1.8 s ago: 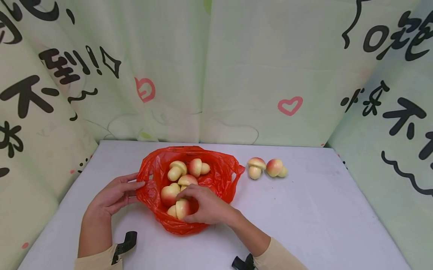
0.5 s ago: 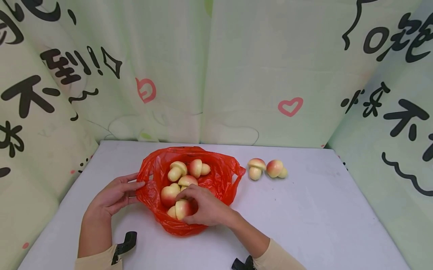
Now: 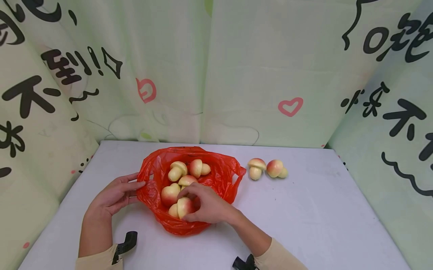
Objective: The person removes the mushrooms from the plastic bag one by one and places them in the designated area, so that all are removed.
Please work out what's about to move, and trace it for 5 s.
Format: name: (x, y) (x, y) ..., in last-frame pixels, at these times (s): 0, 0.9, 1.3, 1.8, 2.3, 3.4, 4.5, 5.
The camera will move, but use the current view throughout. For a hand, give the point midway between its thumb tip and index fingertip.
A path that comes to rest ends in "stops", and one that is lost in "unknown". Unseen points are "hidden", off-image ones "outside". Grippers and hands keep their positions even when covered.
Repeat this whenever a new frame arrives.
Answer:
red and cream toy mushroom: (182, 208) (186, 206) (188, 202) (195, 194) (209, 182) (245, 175) (263, 181) (263, 184)
right hand: (187, 206) (191, 202) (194, 199) (202, 191) (215, 179) (250, 173) (267, 178) (267, 181)

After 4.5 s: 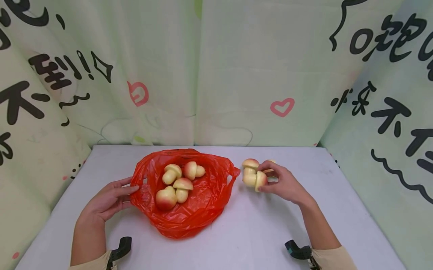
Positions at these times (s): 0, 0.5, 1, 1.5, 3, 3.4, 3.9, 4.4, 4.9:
right hand: (262, 178) (262, 181) (261, 180) (261, 180) (251, 163) (242, 163) (229, 167) (223, 166) (213, 171)

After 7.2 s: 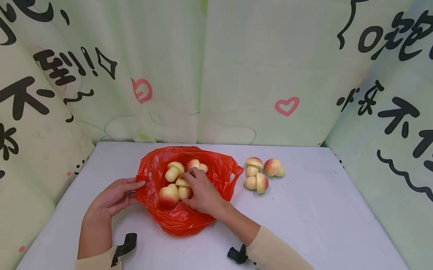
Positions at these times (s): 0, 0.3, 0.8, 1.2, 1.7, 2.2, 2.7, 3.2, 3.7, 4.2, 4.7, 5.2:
red and cream toy mushroom: (185, 187) (184, 188) (185, 189) (186, 189) (187, 189) (189, 189) (191, 187) (193, 184) (193, 182) (198, 176) (202, 174) (209, 170)
right hand: (187, 188) (187, 188) (188, 188) (189, 188) (190, 190) (192, 190) (195, 187) (197, 183) (199, 182) (203, 176) (208, 174) (215, 171)

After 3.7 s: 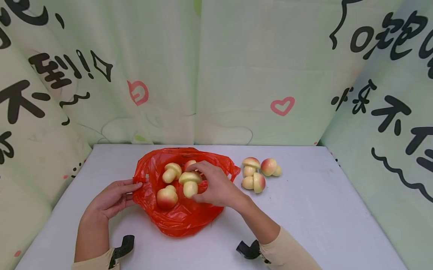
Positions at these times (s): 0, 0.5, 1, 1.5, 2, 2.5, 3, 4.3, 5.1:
red and cream toy mushroom: (190, 183) (194, 176) (199, 175) (206, 171) (214, 168) (223, 165) (233, 164) (262, 162) (272, 169)
right hand: (196, 183) (200, 176) (204, 175) (211, 171) (220, 168) (228, 166) (239, 164) (266, 162) (277, 170)

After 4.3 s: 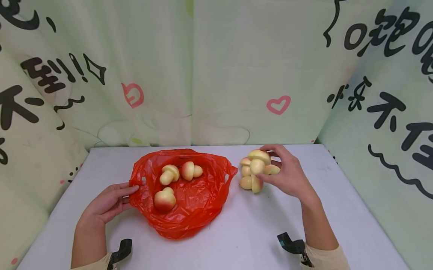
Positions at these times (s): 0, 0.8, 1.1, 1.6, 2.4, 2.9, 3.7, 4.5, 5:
red and cream toy mushroom: (258, 161) (269, 169) (272, 173) (273, 179) (271, 182) stops
right hand: (263, 161) (274, 169) (275, 173) (275, 179) (274, 181) (274, 180) (272, 180) (273, 158) (263, 150)

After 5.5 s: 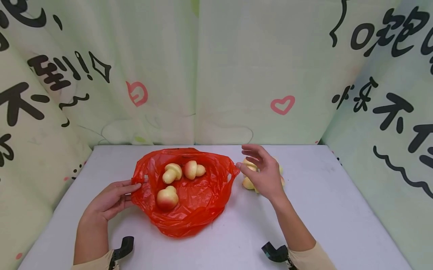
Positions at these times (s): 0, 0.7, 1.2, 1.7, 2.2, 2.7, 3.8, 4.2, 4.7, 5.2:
red and cream toy mushroom: (167, 198) (167, 198) (167, 198) (167, 198) (167, 198) (167, 198) (166, 199) (167, 198) (170, 195) (174, 193)
right hand: (245, 155) (216, 163) (195, 174) (184, 183) (177, 190) (173, 195) (172, 197) (172, 197) (175, 194) (180, 193)

